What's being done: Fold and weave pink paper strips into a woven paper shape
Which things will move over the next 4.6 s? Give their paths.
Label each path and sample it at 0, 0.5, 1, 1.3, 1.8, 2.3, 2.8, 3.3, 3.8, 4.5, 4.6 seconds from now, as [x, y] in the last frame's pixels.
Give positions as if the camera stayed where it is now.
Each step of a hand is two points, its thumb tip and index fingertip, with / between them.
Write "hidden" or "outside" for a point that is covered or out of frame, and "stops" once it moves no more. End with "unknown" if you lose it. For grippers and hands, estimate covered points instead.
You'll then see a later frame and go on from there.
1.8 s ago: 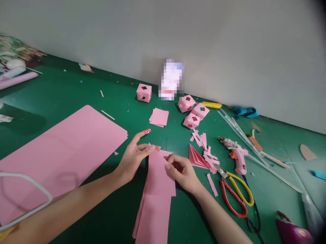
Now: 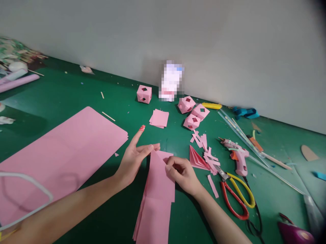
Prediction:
small pink folding paper: [161, 176] [160, 160] [161, 158] [167, 159] [165, 162] [161, 163] [160, 161] [158, 163] [157, 164] [162, 160] [165, 165]
left hand: [153, 144]/[142, 129] [159, 153]/[153, 138] [159, 155]/[152, 137] [158, 158]/[150, 138] [160, 160]/[152, 139] [157, 154]/[149, 136] [155, 151]/[147, 134] [158, 154]/[150, 137] [157, 154]/[150, 139] [160, 158]/[154, 141] [162, 162]/[158, 144]
right hand: [166, 166]/[171, 174] [169, 160]/[169, 146] [160, 168]/[164, 149] [169, 160]/[166, 155] [172, 156]/[167, 159] [169, 158]/[165, 158] [170, 157]/[167, 160] [167, 160]/[165, 157] [167, 159]/[165, 160] [172, 155]/[172, 157] [170, 156]/[170, 160]

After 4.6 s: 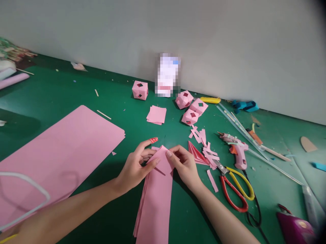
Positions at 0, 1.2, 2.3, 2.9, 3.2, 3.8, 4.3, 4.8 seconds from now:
small pink folding paper: [162, 161] [167, 163] [161, 161] [159, 165] [158, 164] [158, 161] [157, 163] [156, 159]
left hand: [160, 159]/[156, 140] [161, 160]/[158, 147] [159, 156]/[155, 143] [158, 155]/[154, 143] [157, 155]/[154, 144] [156, 153]/[152, 143] [156, 152]/[151, 142] [156, 152]/[150, 140]
right hand: [168, 152]/[169, 156] [170, 153]/[171, 157] [166, 156]/[167, 161] [162, 160]/[160, 160] [163, 159]/[160, 159] [163, 159]/[161, 157] [167, 155]/[164, 156] [169, 155]/[169, 158]

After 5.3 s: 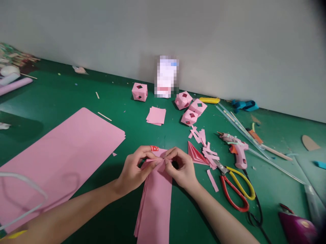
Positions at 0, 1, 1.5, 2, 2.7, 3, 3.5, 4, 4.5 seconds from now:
small pink folding paper: [160, 163] [159, 153] [156, 161] [159, 165] [156, 160] [158, 161] [157, 162] [155, 154] [160, 155]
left hand: [158, 162]/[156, 156] [160, 167]/[163, 149] [157, 156]/[155, 148] [159, 157]/[156, 150] [149, 145]/[146, 137] [156, 149]/[153, 143] [158, 150]/[152, 138] [151, 143]/[147, 137] [164, 170]/[161, 145]
right hand: [164, 161]/[166, 163] [165, 157]/[165, 153] [165, 159]/[161, 158] [163, 162]/[163, 164] [171, 153]/[168, 154] [164, 158]/[165, 161] [162, 157]/[166, 160] [165, 154]/[166, 159] [168, 150]/[165, 150]

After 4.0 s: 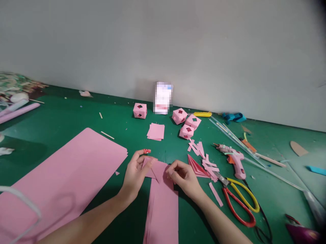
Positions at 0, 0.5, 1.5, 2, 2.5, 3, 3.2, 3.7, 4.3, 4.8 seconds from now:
small pink folding paper: [157, 170] [163, 171] [163, 182] [164, 183] [163, 177] [163, 179] [162, 180] [163, 182] [160, 177] [162, 177]
left hand: [153, 159]/[149, 153] [167, 186]/[163, 160] [162, 172]/[158, 157] [157, 169]/[154, 158] [153, 164]/[151, 158] [157, 167]/[157, 163] [157, 167]/[158, 164] [162, 174]/[162, 168] [154, 165]/[151, 163] [156, 169]/[155, 165]
right hand: [168, 169]/[169, 174] [170, 165]/[167, 165] [166, 175]/[166, 179] [172, 177]/[174, 179] [178, 166]/[178, 171] [169, 167]/[169, 172] [168, 168]/[168, 173] [166, 175]/[166, 178] [174, 166]/[176, 170] unknown

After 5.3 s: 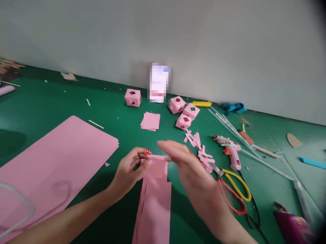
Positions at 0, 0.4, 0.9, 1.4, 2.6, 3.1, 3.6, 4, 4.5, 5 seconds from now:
small pink folding paper: [155, 167] [153, 168] [154, 166] [152, 165] [154, 169] [157, 166] [164, 160] [161, 163] [160, 164] [164, 159]
left hand: [150, 160]/[148, 155] [151, 158]/[148, 151] [153, 160]/[150, 154] [147, 155]/[143, 148] [153, 161]/[152, 151] [151, 160]/[152, 149] [151, 161]/[151, 149] [151, 160]/[150, 148] [151, 160]/[152, 148] [152, 159]/[149, 146]
right hand: [168, 215]/[162, 187] [156, 162]/[154, 162] [158, 162]/[156, 162] [164, 159]/[162, 160] [162, 156]/[161, 159] [159, 155]/[160, 162] [166, 149]/[168, 157] [162, 152]/[164, 159] [162, 152]/[164, 160] [167, 147]/[170, 157]

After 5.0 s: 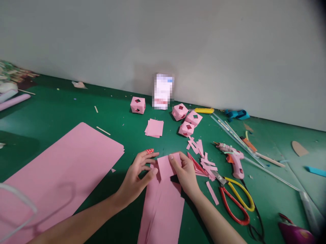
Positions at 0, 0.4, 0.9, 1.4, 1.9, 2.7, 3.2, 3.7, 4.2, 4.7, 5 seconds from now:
small pink folding paper: [167, 167] [159, 176] [159, 177] [156, 179] [154, 180] [154, 176] [160, 169] [158, 169] [157, 169] [156, 169] [158, 164]
left hand: [155, 167]/[153, 153] [153, 162]/[151, 154] [155, 166]/[152, 155] [157, 168]/[154, 156] [156, 167]/[153, 157] [153, 163]/[150, 154] [156, 173]/[153, 153] [161, 178]/[153, 151] [157, 172]/[152, 150] [153, 165]/[151, 150] [159, 173]/[155, 154]
right hand: [170, 155]/[173, 164] [161, 167]/[158, 162] [159, 169]/[156, 166] [160, 168]/[160, 168] [159, 172]/[161, 172] [162, 167]/[164, 166] [169, 160]/[167, 158] [169, 160]/[167, 157] [171, 160]/[166, 159] [163, 170]/[162, 166] [166, 166]/[166, 169]

